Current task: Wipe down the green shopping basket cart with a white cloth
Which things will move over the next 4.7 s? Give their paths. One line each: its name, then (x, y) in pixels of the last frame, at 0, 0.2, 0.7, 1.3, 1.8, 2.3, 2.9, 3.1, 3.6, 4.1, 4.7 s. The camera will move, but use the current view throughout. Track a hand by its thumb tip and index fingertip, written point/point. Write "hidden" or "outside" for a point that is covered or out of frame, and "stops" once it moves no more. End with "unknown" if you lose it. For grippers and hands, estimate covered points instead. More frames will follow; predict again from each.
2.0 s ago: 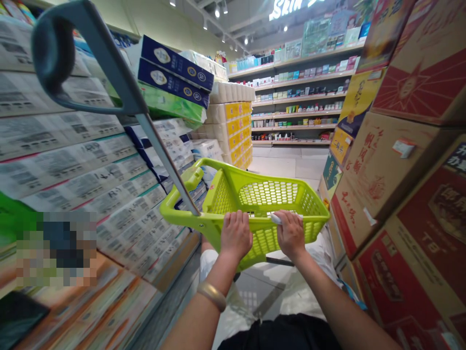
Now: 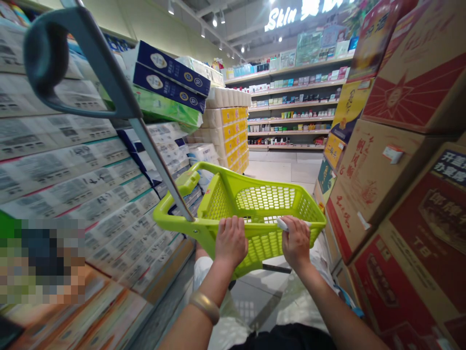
white cloth: (285, 225) (268, 225) (290, 224) (284, 224) (273, 225) (255, 226) (254, 225) (275, 225) (255, 226) stops
right hand: (285, 228)/(279, 219) (270, 229)/(264, 221) (289, 228)/(284, 220) (284, 228)/(279, 219) (273, 229)/(267, 221) (257, 230)/(250, 222) (255, 231)/(248, 222) (276, 230)/(269, 222) (257, 231)/(251, 222) (256, 230)/(249, 221) (259, 229)/(253, 220)

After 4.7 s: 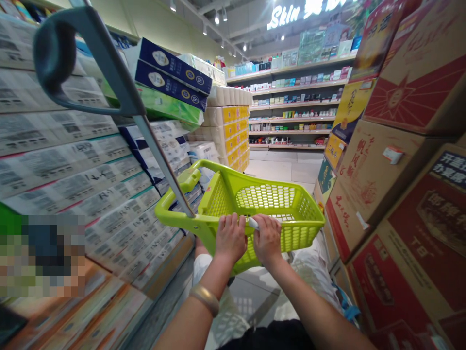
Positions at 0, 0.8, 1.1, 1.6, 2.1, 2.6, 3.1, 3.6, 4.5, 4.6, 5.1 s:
green shopping basket cart: (249, 210) (249, 211) (250, 212) (246, 208) (245, 202) stops
white cloth: (256, 224) (257, 224) (285, 222) (284, 219) (287, 221) (298, 230) (287, 235) (275, 251) (278, 244) (275, 245) (285, 232)
left hand: (243, 234)/(243, 221) (243, 232)/(243, 220) (244, 233)/(243, 219) (239, 228)/(239, 214) (237, 221)/(234, 201) (261, 235)/(264, 212) (251, 231)/(251, 209) (230, 230)/(233, 208) (259, 259)/(258, 231) (256, 259)/(256, 232) (254, 261)/(248, 232)
right hand: (259, 227)/(253, 219) (258, 229)/(251, 220) (285, 225)/(280, 218) (286, 223)/(279, 215) (288, 226)/(283, 217) (299, 233)/(293, 224) (292, 241)/(283, 229) (279, 254)/(269, 246) (282, 248)/(273, 243) (278, 250)/(270, 243) (286, 237)/(279, 229)

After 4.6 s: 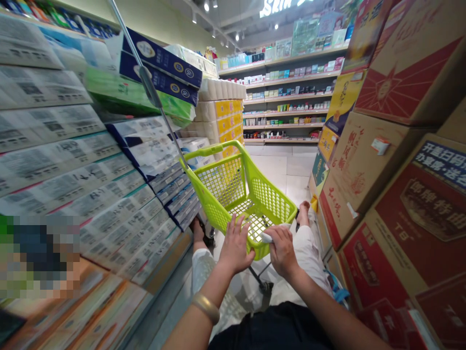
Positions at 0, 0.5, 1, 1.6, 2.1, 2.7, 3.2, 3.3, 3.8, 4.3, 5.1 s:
white cloth: (269, 236) (278, 224) (277, 227) (271, 232) (254, 242) (251, 243) (247, 246) (252, 243) (255, 241) (275, 225) (253, 241)
left hand: (251, 251)/(251, 225) (249, 252)/(243, 226) (248, 248)/(242, 225) (246, 249)/(240, 225) (243, 248)/(237, 225) (242, 249)/(237, 225) (244, 249)/(238, 225) (244, 249)/(237, 226) (245, 247)/(236, 225) (246, 247)/(238, 225) (244, 243)/(236, 224)
right hand: (271, 240)/(263, 235) (279, 229)/(272, 222) (278, 231)/(270, 223) (273, 236)/(264, 228) (258, 246)/(249, 240) (255, 248)/(244, 242) (250, 250)/(240, 243) (257, 246)/(246, 240) (257, 246)/(248, 239) (277, 228)/(270, 221) (256, 245)/(246, 238)

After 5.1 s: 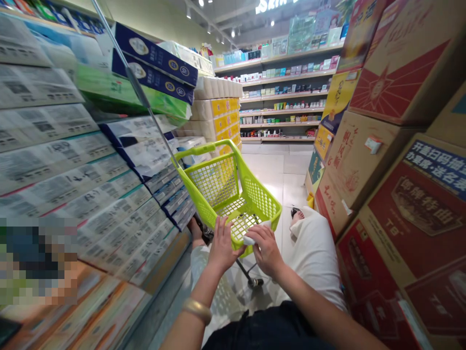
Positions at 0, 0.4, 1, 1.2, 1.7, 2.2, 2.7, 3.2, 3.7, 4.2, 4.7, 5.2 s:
white cloth: (251, 239) (253, 240) (259, 234) (267, 224) (266, 222) (248, 244) (252, 240) (251, 240) (252, 240) (244, 246) (254, 231) (259, 223)
left hand: (242, 242)/(234, 223) (243, 243)/(235, 225) (244, 245)/(236, 233) stops
right hand: (254, 243)/(244, 237) (256, 243)/(246, 236) (263, 237)/(254, 231) (269, 229)/(261, 222) (268, 228)/(260, 221) (253, 246)/(244, 240) (254, 244)/(245, 238) (255, 243)/(246, 237) (254, 244)/(245, 238) (249, 247)/(240, 240) (257, 235)/(249, 229) (263, 229)/(255, 224)

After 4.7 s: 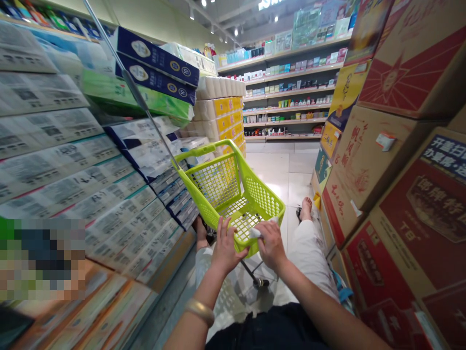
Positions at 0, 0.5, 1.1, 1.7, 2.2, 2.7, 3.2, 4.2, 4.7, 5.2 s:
white cloth: (256, 232) (262, 225) (254, 235) (247, 243) (268, 222) (272, 221) (264, 230) (241, 249) (246, 242) (266, 225)
right hand: (259, 237)/(251, 231) (266, 231)/(257, 225) (257, 239)/(248, 232) (251, 245)/(242, 238) (271, 228)/(264, 221) (273, 227)/(266, 220) (267, 233)/(260, 227) (244, 254)/(235, 248) (251, 246)/(244, 240) (270, 228)/(264, 224)

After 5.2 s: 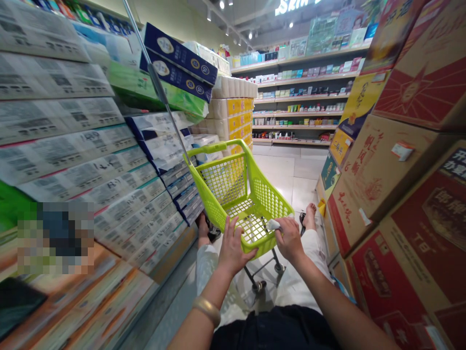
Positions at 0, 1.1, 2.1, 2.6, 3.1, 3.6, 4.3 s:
white cloth: (275, 225) (261, 236) (274, 221) (255, 231) (244, 240) (244, 240) (243, 244)
left hand: (252, 248)/(245, 235) (244, 249)/(239, 233) (245, 245)/(236, 229) (241, 243)/(233, 229) (243, 244)/(235, 230) (241, 242)/(237, 229) (236, 240)/(235, 229)
right hand: (278, 228)/(272, 224) (263, 241)/(256, 234) (276, 226)/(270, 222) (261, 234)/(254, 230) (250, 243)/(241, 237) (254, 243)/(243, 234) (250, 246)/(238, 238)

